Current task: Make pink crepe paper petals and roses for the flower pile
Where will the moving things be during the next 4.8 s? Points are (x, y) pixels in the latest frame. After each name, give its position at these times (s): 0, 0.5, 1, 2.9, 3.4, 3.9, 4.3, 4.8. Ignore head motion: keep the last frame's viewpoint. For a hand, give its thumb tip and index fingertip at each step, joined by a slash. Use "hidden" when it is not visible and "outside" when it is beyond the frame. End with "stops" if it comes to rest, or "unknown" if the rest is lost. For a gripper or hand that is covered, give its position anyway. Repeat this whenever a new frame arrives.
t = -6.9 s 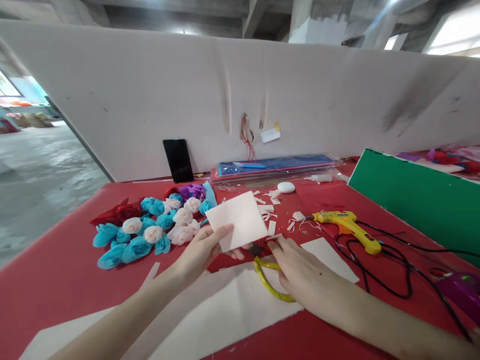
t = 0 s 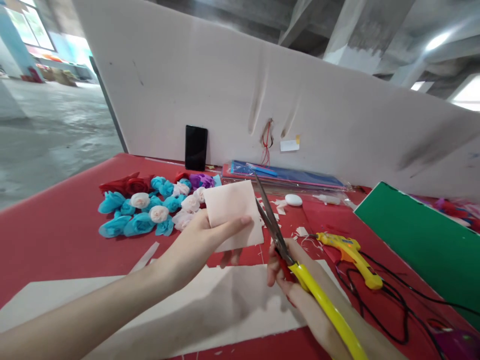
pale pink crepe paper petal piece: (233, 214) (237, 219) (237, 219) (232, 209) (232, 214) (238, 221) (242, 229) (241, 228)
scissors with yellow and red handles: (293, 266) (290, 270) hidden (298, 276) (289, 280) (291, 281) (291, 278) (295, 277)
left hand: (254, 217)/(243, 241) (261, 226)/(248, 250) (262, 224)/(258, 254) (251, 223)/(243, 240) (252, 228)/(240, 247) (257, 230)/(245, 261) (263, 241)/(250, 279) (261, 241)/(248, 274)
right hand: (266, 259)/(259, 250) (262, 279)/(260, 258) unknown

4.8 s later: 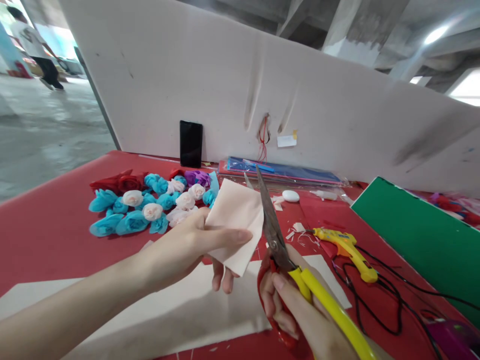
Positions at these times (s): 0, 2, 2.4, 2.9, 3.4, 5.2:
pale pink crepe paper petal piece: (234, 224) (267, 282) (288, 290) (272, 243) (265, 259) (229, 204)
scissors with yellow and red handles: (290, 273) (317, 237) (322, 230) (329, 238) (317, 241) (288, 272)
left hand: (254, 237)/(240, 271) (266, 230)/(283, 294) (270, 292)/(269, 281) (269, 259)/(255, 247) (277, 269)/(264, 307) (242, 211)/(236, 245)
right hand: (265, 269)/(254, 277) (276, 254)/(281, 251) (293, 247)/(288, 244) (286, 240)/(287, 229) (277, 249)/(289, 260) (262, 271)/(263, 264)

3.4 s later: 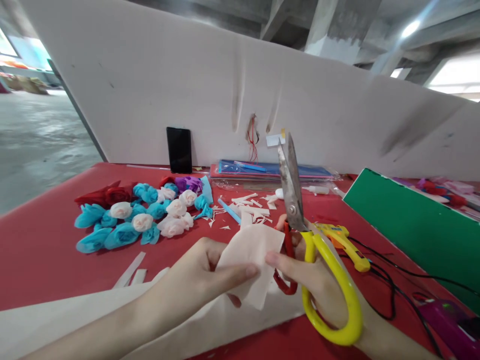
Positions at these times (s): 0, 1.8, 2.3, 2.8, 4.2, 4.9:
pale pink crepe paper petal piece: (253, 260) (213, 208) (215, 210) (214, 212) (214, 213) (209, 208)
scissors with yellow and red handles: (302, 237) (279, 270) (278, 272) (279, 274) (282, 277) (287, 273)
left hand: (265, 268)/(253, 307) (226, 214)/(222, 248) (226, 217)/(227, 250) (226, 219)/(225, 255) (227, 220)/(222, 254) (228, 221)/(221, 235)
right hand: (263, 249)/(277, 258) (253, 272)/(255, 264) (251, 275)/(248, 270) (252, 271)/(251, 276) (251, 270)/(250, 280) (258, 270)/(256, 283)

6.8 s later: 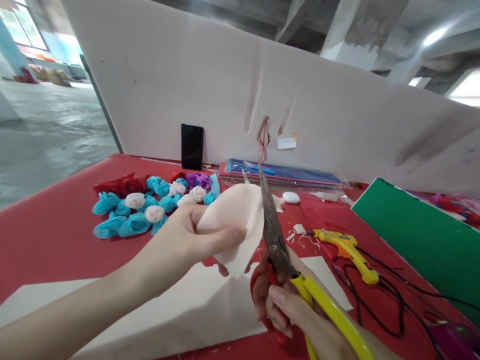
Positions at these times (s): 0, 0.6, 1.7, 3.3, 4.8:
pale pink crepe paper petal piece: (235, 225) (232, 215) (234, 213) (247, 221) (260, 254)
scissors with yellow and red handles: (298, 277) (298, 277) (299, 278) (322, 241) (323, 246)
left hand: (248, 235)/(236, 262) (242, 235)/(238, 245) (245, 231)/(228, 264) (240, 218)/(239, 255) (274, 262)/(264, 284)

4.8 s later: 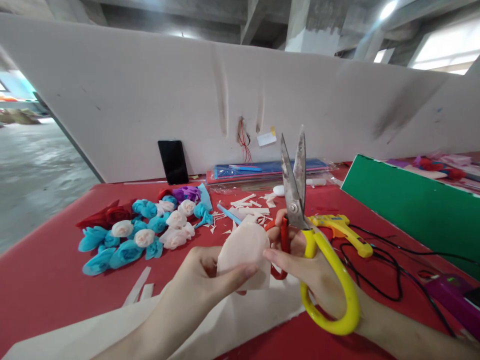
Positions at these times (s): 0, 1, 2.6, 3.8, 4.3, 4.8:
pale pink crepe paper petal piece: (245, 256) (211, 222) (215, 228) stops
scissors with yellow and red handles: (301, 235) (278, 271) (280, 273) (280, 275) hidden hidden
left hand: (260, 261)/(254, 284) (226, 229)/(223, 257) (230, 232)/(226, 269) (226, 233)/(223, 265) (224, 231)/(212, 267) (227, 233)/(214, 272)
right hand: (263, 247)/(272, 239) (248, 262)/(255, 273) (249, 265)/(251, 277) (248, 268)/(258, 283) unknown

